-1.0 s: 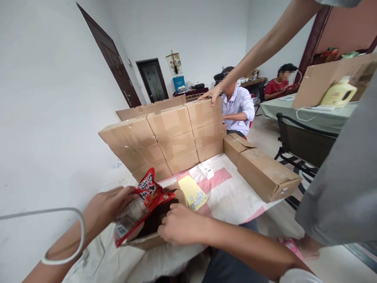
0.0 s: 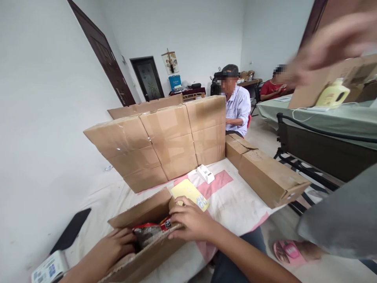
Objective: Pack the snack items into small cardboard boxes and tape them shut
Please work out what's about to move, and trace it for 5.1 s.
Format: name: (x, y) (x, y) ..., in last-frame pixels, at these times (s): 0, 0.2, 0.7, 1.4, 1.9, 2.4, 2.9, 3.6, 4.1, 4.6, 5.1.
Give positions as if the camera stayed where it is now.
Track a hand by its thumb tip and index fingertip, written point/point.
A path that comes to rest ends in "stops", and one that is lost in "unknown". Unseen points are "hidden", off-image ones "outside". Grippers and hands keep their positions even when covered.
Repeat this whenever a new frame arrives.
small taped cardboard box: (144, 236) (145, 234) (152, 229) (157, 231) (157, 226) (157, 229) (156, 225) (149, 241) (149, 241) (160, 239) (163, 236)
strip of clear tape: hidden hidden hidden hidden hidden (210, 175) (211, 177) (191, 237) (181, 245) (172, 211) (177, 208)
left hand: (137, 254)/(131, 258) (134, 249)/(132, 244) (133, 238)/(134, 213) (152, 258)/(151, 228) (152, 258)/(151, 228) (152, 260)/(151, 228) (150, 260)/(151, 227) (185, 262)/(190, 235) (177, 246)/(183, 245) (164, 209)/(167, 213) (178, 210)/(175, 211)
right hand: (167, 245)/(170, 226) (167, 246)/(175, 230) (179, 220)/(175, 198) (207, 170)/(207, 172) (204, 166)/(206, 168) (209, 173)/(213, 178) (211, 178)/(216, 183) (184, 253)/(204, 253) (177, 248)/(192, 252) (182, 216)/(178, 199) (178, 215)/(177, 202)

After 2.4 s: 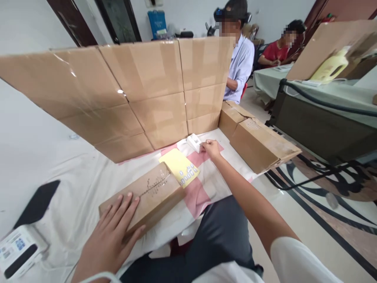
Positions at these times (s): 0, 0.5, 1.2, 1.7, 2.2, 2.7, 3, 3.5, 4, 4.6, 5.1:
small taped cardboard box: (144, 199) (143, 195) (133, 220) (133, 220) (149, 213) (152, 207) (152, 204) (137, 214) (135, 213) (136, 211) (141, 206)
strip of clear tape: (201, 145) (202, 147) (189, 211) (175, 217) (161, 182) (167, 178) (167, 177) hidden hidden hidden hidden
left hand: (142, 226)/(138, 199) (139, 226)/(137, 198) (183, 241)/(186, 208) (170, 219)/(177, 216) (151, 182)/(155, 186) (168, 180)/(165, 180) (168, 178)/(163, 161) (144, 182)/(145, 176) (142, 184)/(144, 178) stops
right hand: (201, 143)/(205, 148) (202, 147)/(208, 152) (182, 232)/(202, 224) (170, 222)/(187, 221) (173, 186)/(168, 170) (169, 185)/(167, 172) (169, 187)/(166, 173) (188, 170)/(183, 168) (181, 173)/(178, 171) (182, 171)/(177, 169) (162, 191)/(159, 187)

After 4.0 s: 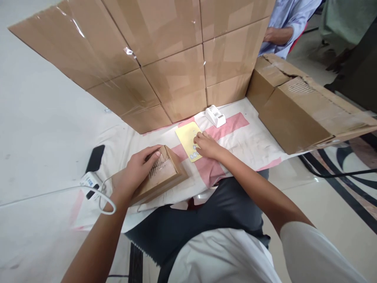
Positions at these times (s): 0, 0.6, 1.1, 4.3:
small taped cardboard box: (154, 175) (156, 174) (159, 171) (327, 124)
left hand: (159, 152)/(162, 148) (159, 153)/(161, 148) (160, 153)/(160, 148) (180, 169)/(179, 164)
right hand: (198, 147)/(195, 145) (199, 145)/(194, 143) (178, 161)/(175, 157) (302, 152)/(345, 138)

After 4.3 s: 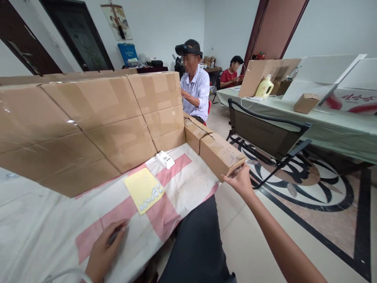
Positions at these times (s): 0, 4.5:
small taped cardboard box: (223, 156) (211, 148)
right hand: (222, 175)/(237, 161) outside

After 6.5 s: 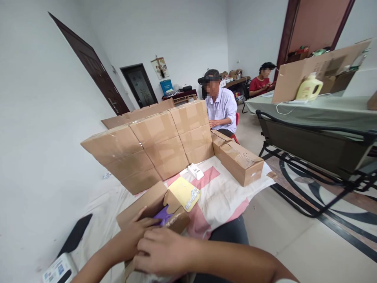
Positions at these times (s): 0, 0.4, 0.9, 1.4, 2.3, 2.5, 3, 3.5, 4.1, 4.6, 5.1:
small taped cardboard box: (152, 216) (152, 226) (148, 228) (149, 227) (147, 230) (146, 229) (148, 227) (149, 230) (130, 241) (130, 241) (135, 245)
strip of clear tape: hidden hidden hidden hidden hidden (196, 174) (198, 176) (193, 182) (144, 252) (139, 269) (133, 232)
right hand: (138, 263)/(144, 259) (172, 198)/(173, 205) (171, 205)/(170, 188) unknown

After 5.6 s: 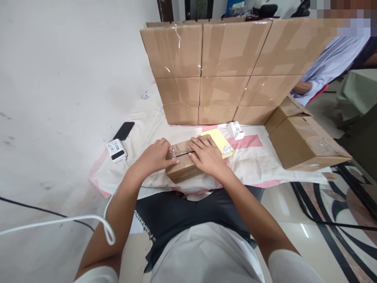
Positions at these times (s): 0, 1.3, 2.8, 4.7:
small taped cardboard box: (188, 160) (184, 160) (179, 153) hidden
left hand: (179, 160)/(170, 154) (173, 186)/(168, 183) (153, 158)/(153, 146) (216, 154)/(219, 145)
right hand: (190, 153)/(188, 143) (225, 150)/(224, 149) (214, 151)/(215, 154) unknown

